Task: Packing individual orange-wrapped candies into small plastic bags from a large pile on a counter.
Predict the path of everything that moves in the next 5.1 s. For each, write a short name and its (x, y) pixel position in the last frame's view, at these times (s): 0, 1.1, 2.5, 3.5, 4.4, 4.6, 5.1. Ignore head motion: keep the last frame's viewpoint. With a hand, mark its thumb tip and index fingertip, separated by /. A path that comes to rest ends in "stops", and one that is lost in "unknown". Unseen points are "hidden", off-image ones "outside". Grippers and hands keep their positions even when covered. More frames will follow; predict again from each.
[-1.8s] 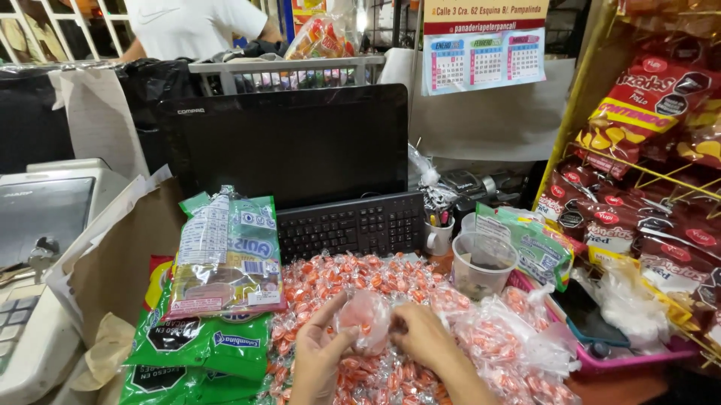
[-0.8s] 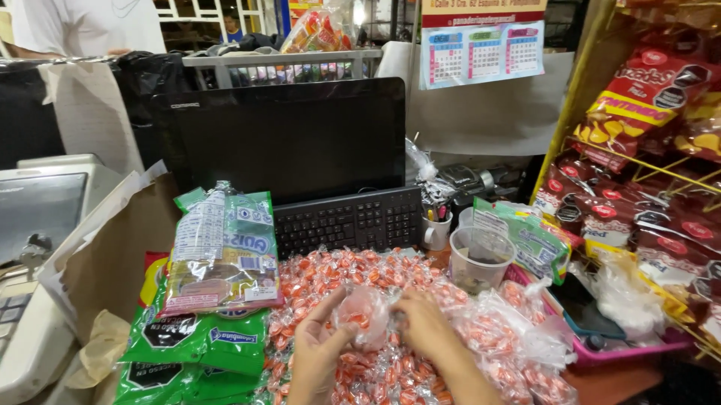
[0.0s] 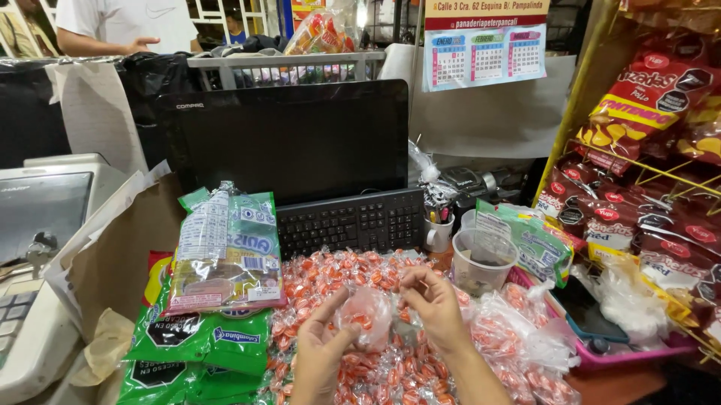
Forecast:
orange wrapped candy: hidden hidden hidden hidden (401, 310) (385, 300) hidden
left hand: (363, 331)/(346, 288) (365, 327)/(345, 287) (364, 329)/(347, 290) (361, 329)/(344, 290) (349, 319)/(331, 282) (372, 330)/(351, 286) (356, 323)/(329, 279)
right hand: (403, 292)/(403, 288) (400, 285)/(405, 253) (387, 296)/(382, 280) (393, 296)/(387, 287) (407, 295)/(407, 281) (388, 299)/(389, 285) (407, 289)/(404, 281)

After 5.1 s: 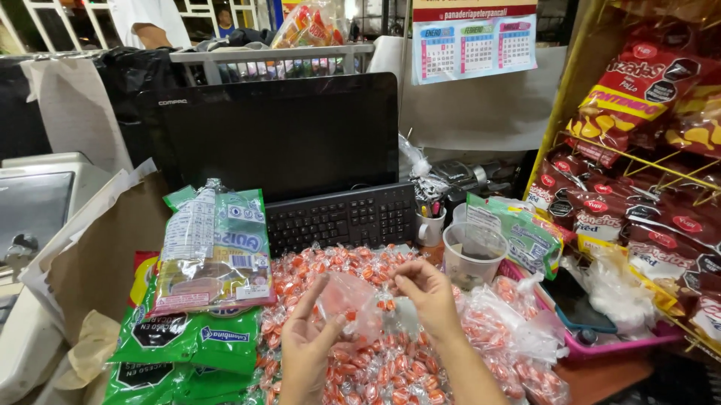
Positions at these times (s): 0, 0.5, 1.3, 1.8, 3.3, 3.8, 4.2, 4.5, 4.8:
left hand: (346, 318)/(318, 274) (347, 318)/(323, 276) (351, 318)/(330, 276) (348, 315)/(327, 277) (352, 318)/(332, 280) (350, 318)/(333, 278) (357, 318)/(339, 278) (353, 318)/(334, 278) (352, 320)/(333, 279)
right hand: (397, 282)/(394, 275) (401, 311)/(398, 310) (391, 372)/(395, 342) (399, 276)/(392, 271) (361, 292)/(358, 272) (429, 371)/(424, 376) (376, 297)/(370, 290) (387, 299)/(382, 292) (409, 379)/(411, 355)

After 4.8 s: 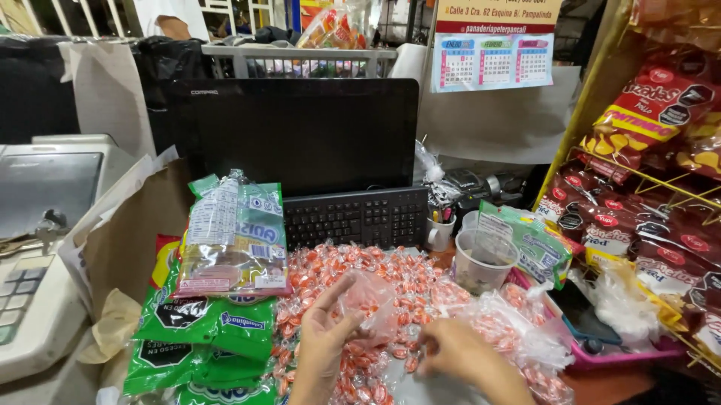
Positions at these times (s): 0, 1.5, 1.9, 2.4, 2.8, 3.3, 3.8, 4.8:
right hand: (416, 377)/(418, 355) (413, 356)/(415, 349) (415, 295)/(408, 288) (403, 313)/(406, 299) (409, 291)/(404, 284) (386, 273)/(386, 259) (433, 319)/(412, 315) (400, 268)/(396, 266)

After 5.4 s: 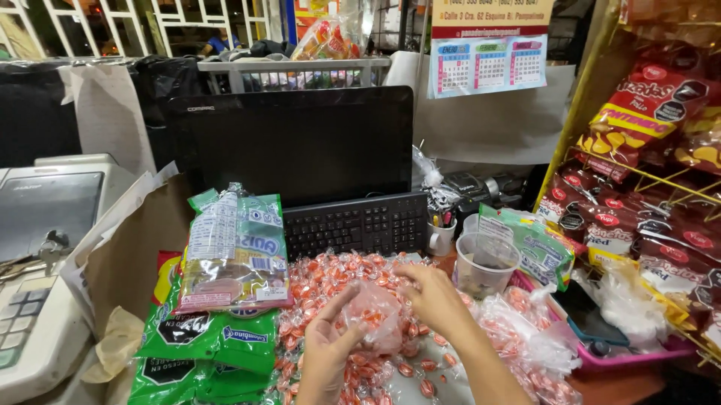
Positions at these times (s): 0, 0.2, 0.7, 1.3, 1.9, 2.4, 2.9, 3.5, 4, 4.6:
small clear bag of orange candies: (373, 318) (374, 317) (372, 318) (373, 318) (375, 320) (381, 328) (359, 343) (332, 300) (327, 312) (323, 305)
left hand: (372, 325)/(353, 283) (370, 324)/(353, 285) (372, 323)/(356, 284) (370, 326)/(354, 283) (373, 324)/(353, 282) (363, 320)/(361, 296) (329, 303)/(374, 319) (344, 313)/(347, 302) (350, 325)/(334, 302) (337, 311)/(347, 295)
right hand: (400, 289)/(393, 270) (415, 319)/(407, 319) (382, 289)/(376, 279) (423, 319)/(416, 319) (381, 311)/(365, 294) (381, 327)/(381, 321) (349, 321)/(374, 336) (363, 334)/(383, 352) (385, 311)/(397, 323) (354, 337)/(346, 334)

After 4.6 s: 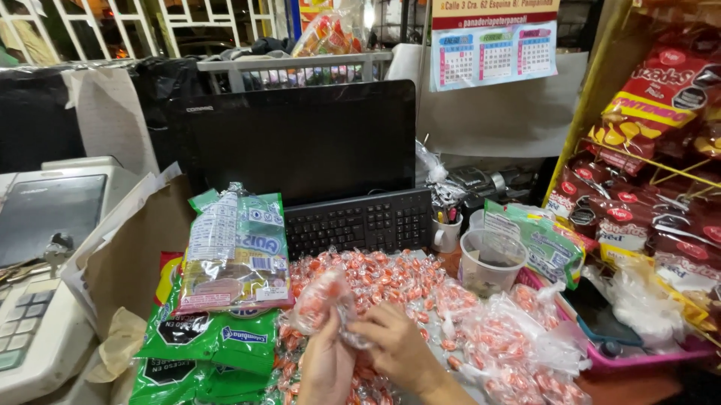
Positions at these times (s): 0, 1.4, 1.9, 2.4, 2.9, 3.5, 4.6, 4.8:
small clear bag of orange candies: (321, 304) (343, 306) (338, 305) (376, 352) (375, 359) (372, 356) (386, 334) (371, 346)
left hand: (335, 310)/(346, 294) (346, 307)/(363, 316) (352, 323)/(354, 330) (367, 324)/(365, 312) (364, 328)/(371, 312) (369, 321)/(371, 327) (379, 332)/(379, 332) (364, 325)/(357, 321)
right hand: (352, 337)/(344, 334) (378, 312)/(370, 299) (376, 319)/(365, 315) (375, 312)/(367, 311) (374, 317)/(387, 307) (373, 323)/(372, 319) (405, 290)/(399, 296) (364, 325)/(361, 323)

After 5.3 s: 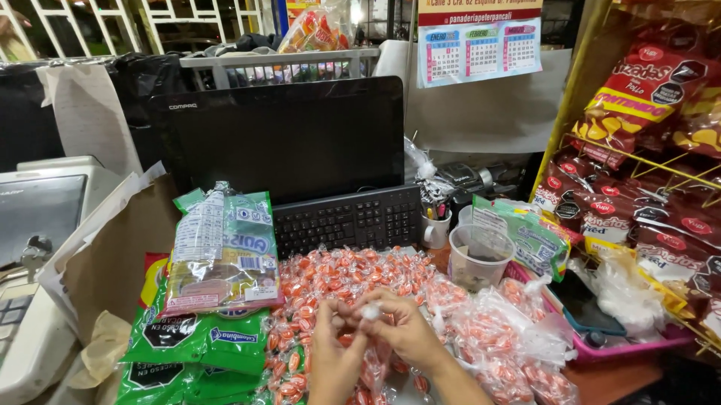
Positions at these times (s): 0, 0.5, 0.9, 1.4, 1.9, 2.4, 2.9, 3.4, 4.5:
small clear bag of orange candies: (374, 351) (381, 344) (377, 357) (382, 315) (372, 306) (373, 310) (451, 316) stops
empty clear plastic bag: hidden hidden hidden hidden hidden hidden hidden (545, 321) (363, 333)
left hand: (368, 328)/(360, 319) (378, 336)/(366, 332) (369, 325)/(355, 319) (379, 326)/(379, 317) (357, 316)/(355, 305) (355, 313)/(346, 303) (342, 308)/(340, 307) (339, 310)/(343, 314) (336, 313)/(321, 296)
right hand: (357, 323)/(352, 320) (378, 303)/(375, 304) (371, 326)/(360, 324) (395, 278)/(366, 288) (372, 299)/(377, 290) (378, 307)/(382, 294) (491, 318)/(482, 292) (559, 290)/(547, 285) (372, 347)/(367, 333)

